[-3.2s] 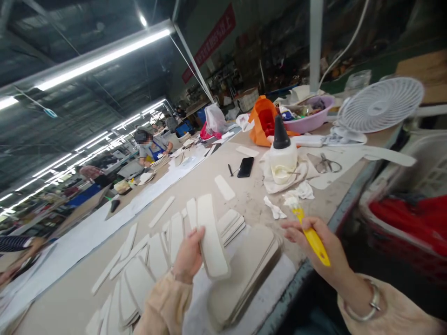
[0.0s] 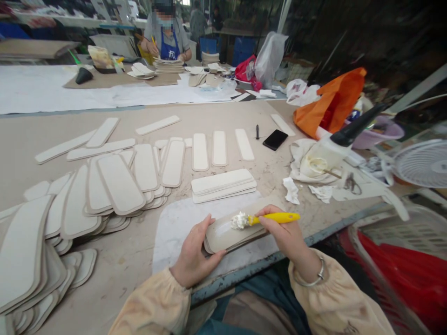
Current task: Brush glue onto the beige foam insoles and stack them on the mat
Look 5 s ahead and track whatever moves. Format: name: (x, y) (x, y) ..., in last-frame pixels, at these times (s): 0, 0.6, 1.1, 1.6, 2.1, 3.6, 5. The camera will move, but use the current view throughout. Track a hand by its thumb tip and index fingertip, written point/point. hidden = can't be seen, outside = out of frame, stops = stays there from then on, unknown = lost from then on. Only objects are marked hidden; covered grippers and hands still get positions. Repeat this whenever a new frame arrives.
yellow glue brush: (267, 219) (271, 234) (297, 219) (268, 234) (264, 231) (306, 219) (313, 235)
right hand: (262, 218)/(258, 220) (263, 232)/(259, 232) (291, 215)/(287, 217) (265, 231)/(260, 234) (258, 229)/(253, 229) (297, 215)/(292, 215) (299, 234)/(300, 227)

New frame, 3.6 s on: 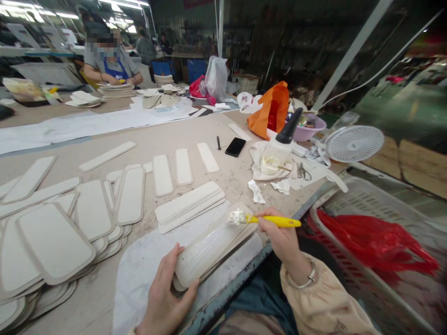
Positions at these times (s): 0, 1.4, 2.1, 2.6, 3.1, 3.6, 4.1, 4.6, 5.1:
yellow glue brush: (267, 221) (272, 235) (262, 230) (260, 239) (250, 246) (250, 247) (278, 234) (276, 228) (283, 226)
white foam insole: (187, 202) (187, 202) (187, 202) (187, 202) (187, 202) (187, 202) (187, 202) (190, 199) (175, 196)
left hand: (194, 276)/(179, 245) (191, 276)/(182, 248) (191, 276)/(183, 249) (190, 275)/(183, 250) (192, 273)/(185, 250) (190, 273)/(185, 251) (170, 258)/(167, 238) (164, 210)/(162, 207) (155, 205)/(150, 212)
right hand: (259, 219)/(255, 219) (263, 237)/(260, 231) (257, 233)/(251, 228) (257, 239)/(251, 239) (248, 247)/(248, 249) (249, 246)/(246, 247) (269, 234)/(269, 226) (267, 228)/(268, 219) (273, 228)/(276, 217)

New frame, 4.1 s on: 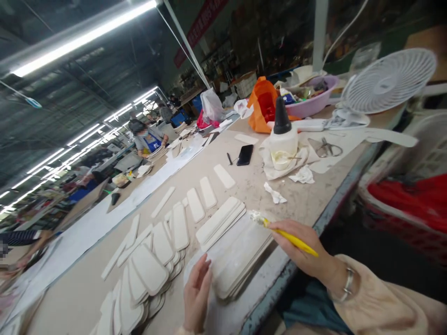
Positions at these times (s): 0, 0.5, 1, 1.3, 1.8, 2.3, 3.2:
yellow glue brush: (284, 234) (283, 229) (287, 225) (292, 220) (283, 218) (275, 222) (273, 223)
white foam insole: (217, 219) (218, 218) (202, 221) (206, 219) (249, 244) (245, 247) (243, 247)
left hand: (208, 270)/(205, 255) (202, 232)/(200, 230) (191, 231)/(190, 237) (186, 241)/(185, 243) (221, 260)/(220, 265) (200, 274)/(203, 272) (220, 293)/(222, 280)
right hand: (277, 236)/(270, 229) (276, 231)/(269, 223) (280, 229)/(274, 219) (281, 221)/(275, 215) (267, 225)/(278, 216) (260, 228)/(270, 220) (258, 228)/(268, 220)

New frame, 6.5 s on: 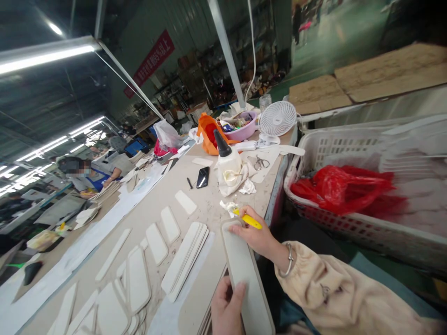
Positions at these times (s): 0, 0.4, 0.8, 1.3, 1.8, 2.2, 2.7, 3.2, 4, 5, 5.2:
yellow glue brush: (247, 218) (247, 219) (246, 219) (250, 213) (249, 215) (247, 215) (247, 222) (242, 226) (237, 224) (227, 170) (231, 166)
beige foam insole: (247, 281) (248, 281) (252, 283) (254, 265) (256, 271) (257, 278) (244, 275) (154, 262) (151, 252) stops
white foam insole: (246, 278) (248, 279) (251, 281) (253, 264) (255, 269) (256, 276) (244, 273) (154, 261) (151, 252) stops
left hand: (243, 281)/(241, 281) (244, 279)/(243, 282) (243, 279)/(245, 273) (273, 305)/(273, 297) (274, 311)/(275, 304) (274, 317)/(277, 307) (237, 311)/(250, 298) (144, 267)/(153, 264) (206, 332)/(181, 299) unknown
right hand: (230, 228)/(241, 221) (232, 227)/(241, 221) (233, 226)/(241, 220) (236, 219)/(244, 214) (236, 220)/(244, 215) (235, 222)/(244, 218) (234, 224)/(242, 220) (232, 230)/(239, 226) (232, 227)/(233, 226) (225, 173)/(231, 177) (226, 166)/(229, 169)

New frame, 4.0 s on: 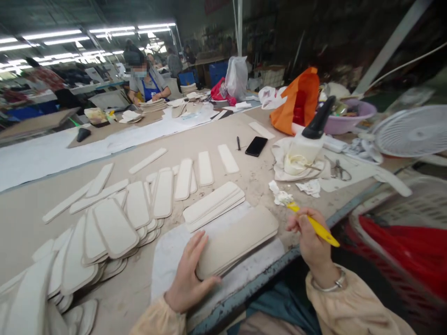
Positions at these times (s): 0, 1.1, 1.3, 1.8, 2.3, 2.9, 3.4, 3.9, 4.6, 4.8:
yellow glue brush: (307, 218) (306, 155) (321, 153) (334, 181) (252, 248) (267, 236) (273, 242) (259, 246) (295, 229) (290, 228)
right hand: (299, 217)/(296, 216) (299, 156)/(303, 165) (313, 149)/(311, 155) (343, 184)/(351, 189) (250, 241)/(242, 244) (257, 233)/(254, 232) (263, 237)/(258, 237) (250, 243)/(249, 245) (286, 225)/(282, 223) (282, 224)/(279, 223)

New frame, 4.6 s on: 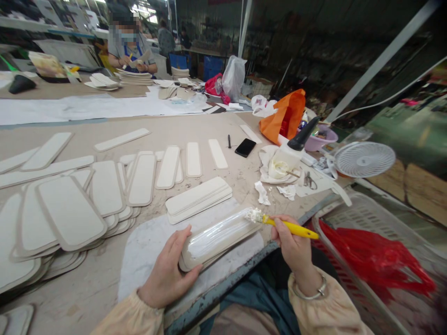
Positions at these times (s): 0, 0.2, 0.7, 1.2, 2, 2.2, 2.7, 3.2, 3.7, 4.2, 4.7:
yellow glue brush: (284, 224) (278, 223) (274, 236) (227, 249) (266, 235) (285, 228) (275, 223) (307, 222) (315, 219) (317, 220) (302, 220)
white foam insole: (196, 195) (196, 195) (196, 195) (196, 195) (196, 195) (196, 195) (196, 195) (196, 195) (196, 195) (204, 190) (243, 225)
right hand: (277, 220)/(272, 219) (272, 219)/(268, 218) (265, 231)/(260, 229) (221, 247)/(215, 245) (260, 230)/(255, 231) (280, 222)/(274, 222) (274, 218)/(266, 219) (311, 217)/(299, 218) (318, 215)/(313, 215) (321, 215)/(314, 215) (294, 222)/(293, 215)

